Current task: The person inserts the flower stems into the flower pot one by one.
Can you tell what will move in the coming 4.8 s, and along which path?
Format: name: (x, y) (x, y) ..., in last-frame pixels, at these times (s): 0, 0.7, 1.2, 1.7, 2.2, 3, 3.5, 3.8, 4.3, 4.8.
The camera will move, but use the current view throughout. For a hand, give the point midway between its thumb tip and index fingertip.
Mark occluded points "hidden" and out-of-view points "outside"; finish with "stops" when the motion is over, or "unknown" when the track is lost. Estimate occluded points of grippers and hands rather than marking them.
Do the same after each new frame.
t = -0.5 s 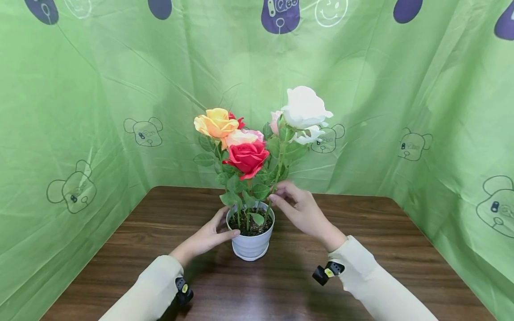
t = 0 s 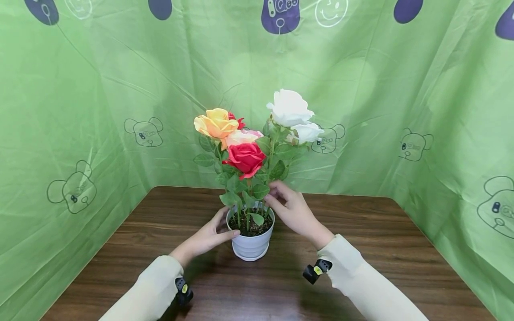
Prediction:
white rose with stem: (287, 118) (265, 122) (265, 126) (275, 129) (282, 133) (259, 131) (263, 131) (267, 132) (271, 133) (272, 132)
right hand: (264, 194) (259, 201) (259, 206) (256, 208) (255, 211) (254, 211) (254, 211) (253, 214) (256, 213) (270, 215)

